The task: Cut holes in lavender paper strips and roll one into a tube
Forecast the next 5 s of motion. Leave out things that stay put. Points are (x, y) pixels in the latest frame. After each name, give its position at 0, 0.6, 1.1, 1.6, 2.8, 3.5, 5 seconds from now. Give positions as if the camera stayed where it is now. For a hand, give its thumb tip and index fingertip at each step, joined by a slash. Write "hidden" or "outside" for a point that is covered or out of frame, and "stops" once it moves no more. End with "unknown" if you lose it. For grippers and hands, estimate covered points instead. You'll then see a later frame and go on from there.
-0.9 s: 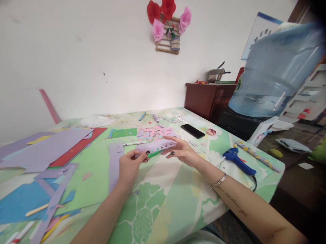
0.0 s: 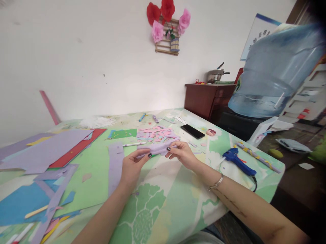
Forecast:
lavender paper strip with holes: (157, 149) (156, 155) (160, 157) (159, 161) (159, 160) (157, 159) (156, 157)
left hand: (152, 154)/(150, 150) (147, 154)/(149, 153) (154, 160)/(156, 155) (157, 162)/(159, 157) (161, 170)/(164, 161) (157, 160)/(157, 159) (156, 157)/(155, 153)
right hand: (168, 149)/(168, 150) (168, 154)/(169, 154) (169, 150)/(168, 149) (167, 159)/(162, 156) (169, 158)/(165, 156) (170, 162)/(162, 157) (167, 154)/(165, 152)

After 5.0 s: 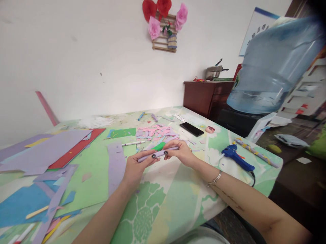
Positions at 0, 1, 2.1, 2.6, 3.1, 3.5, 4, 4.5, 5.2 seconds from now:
lavender paper strip with holes: (155, 155) (156, 157) (155, 160) (156, 169) (157, 152) (159, 156) (160, 156) (160, 155) (161, 161)
left hand: (155, 156)/(155, 151) (156, 157)/(157, 153) (157, 157)/(155, 157) (159, 168)/(163, 171) (161, 162)/(160, 164) (159, 162)/(158, 166) (159, 158)/(158, 167) (162, 159)/(159, 167) (160, 156)/(159, 173)
right hand: (166, 152)/(164, 150) (166, 158)/(163, 152) (163, 161)/(158, 159) (164, 157)/(159, 160) (167, 146)/(164, 140) (162, 148)/(165, 148) (161, 151)/(162, 150) (161, 153)/(163, 149) (164, 158)/(162, 140)

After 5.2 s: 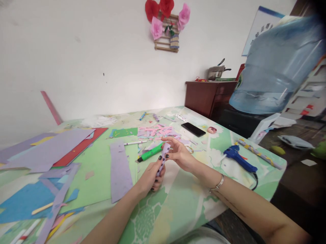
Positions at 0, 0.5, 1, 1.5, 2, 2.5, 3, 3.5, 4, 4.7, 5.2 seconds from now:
lavender paper strip with holes: (162, 161) (162, 163) (163, 162) (162, 166) (163, 168) (166, 167) (163, 160) (157, 148) (158, 147) (161, 149) (162, 150)
left hand: (162, 156)/(161, 173) (163, 156)/(164, 173) (163, 157)/(166, 168) (164, 158)/(166, 170) (163, 157)/(165, 174) (168, 163)/(174, 168) (167, 163)/(160, 160) (152, 152)/(148, 151) (147, 151)/(143, 152) (152, 152)/(149, 153) (156, 156)/(155, 152)
right hand: (166, 158)/(164, 140) (164, 156)/(164, 146) (168, 152)/(170, 147) (166, 152)/(169, 148) (167, 153)/(166, 149) (168, 151)/(172, 148) (172, 147)/(172, 140) (174, 145)/(176, 142) (173, 146)/(176, 147) (175, 144)/(178, 142) (174, 143)/(171, 142)

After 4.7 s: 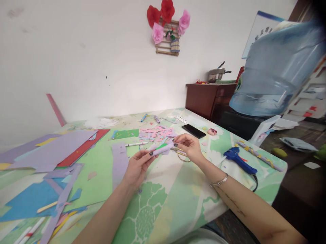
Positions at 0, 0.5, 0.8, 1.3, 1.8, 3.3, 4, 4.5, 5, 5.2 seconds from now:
lavender paper strip with holes: (161, 150) (162, 151) (162, 162) (158, 166) (157, 165) (158, 167) (159, 154) (155, 157) (155, 163) (156, 162)
left hand: (152, 153)/(149, 154) (156, 157)/(156, 153) (152, 168)/(158, 169) (151, 167)/(154, 172) (148, 166)/(153, 170) (154, 167)/(157, 169) (155, 158)/(156, 164) (156, 158)/(158, 151) (159, 158)/(161, 162) (157, 157)/(159, 162)
right hand: (175, 145)/(178, 144) (174, 145)/(171, 143) (173, 157)/(168, 157) (166, 163)/(164, 166) (166, 163)/(163, 166) (162, 165)/(159, 165) (168, 146)/(166, 142) (154, 140)/(153, 139) (152, 148)/(151, 147) (154, 150)/(150, 148)

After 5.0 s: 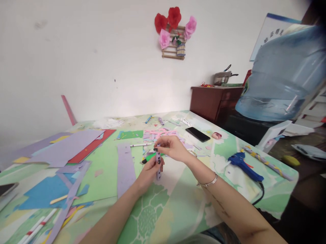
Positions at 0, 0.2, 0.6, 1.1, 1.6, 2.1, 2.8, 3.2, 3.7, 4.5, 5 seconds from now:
lavender paper strip with holes: (158, 164) (159, 163) (158, 163) (157, 161) (157, 162) (157, 161) (159, 164) (160, 166) (156, 158) stops
left hand: (162, 160)/(164, 164) (160, 159)/(163, 163) (160, 158)/(160, 164) (159, 156)/(161, 161) (158, 156)/(159, 163) (157, 155)/(158, 159) (159, 159)/(163, 162) (162, 161)/(164, 164) (157, 155)/(159, 155) (158, 157)/(158, 154) (159, 158)/(159, 155)
right hand: (156, 149)/(155, 148) (157, 151)/(154, 149) (156, 153)/(153, 146) (155, 150)/(153, 151) (155, 153)/(154, 153) (154, 154)/(153, 149) (158, 153)/(158, 149) (159, 154)/(158, 149) (157, 149)/(159, 146) (157, 154)/(153, 154) (156, 155)/(152, 158)

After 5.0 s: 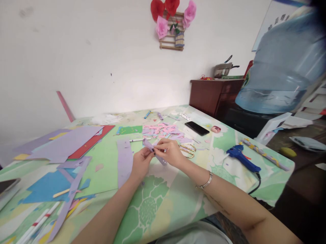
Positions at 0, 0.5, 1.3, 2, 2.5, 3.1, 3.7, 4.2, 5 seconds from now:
lavender paper strip with holes: (154, 151) (149, 147) (147, 144) (144, 142) (144, 143) (143, 145) (145, 147) stops
left hand: (158, 152)/(158, 149) (153, 147)/(152, 144) (148, 145)/(148, 142) (140, 141)/(141, 141) (141, 142)/(142, 141) (147, 143)/(147, 140) (150, 145)/(150, 144) (151, 147)/(152, 148) (149, 145)/(150, 146)
right hand: (155, 149)/(151, 152) (154, 148)/(152, 144) (154, 148)/(150, 145) (158, 146)/(152, 140) (159, 145)/(155, 141) (156, 146)/(154, 141) (155, 149)/(151, 146) (155, 152)/(152, 151) (156, 152)/(157, 154)

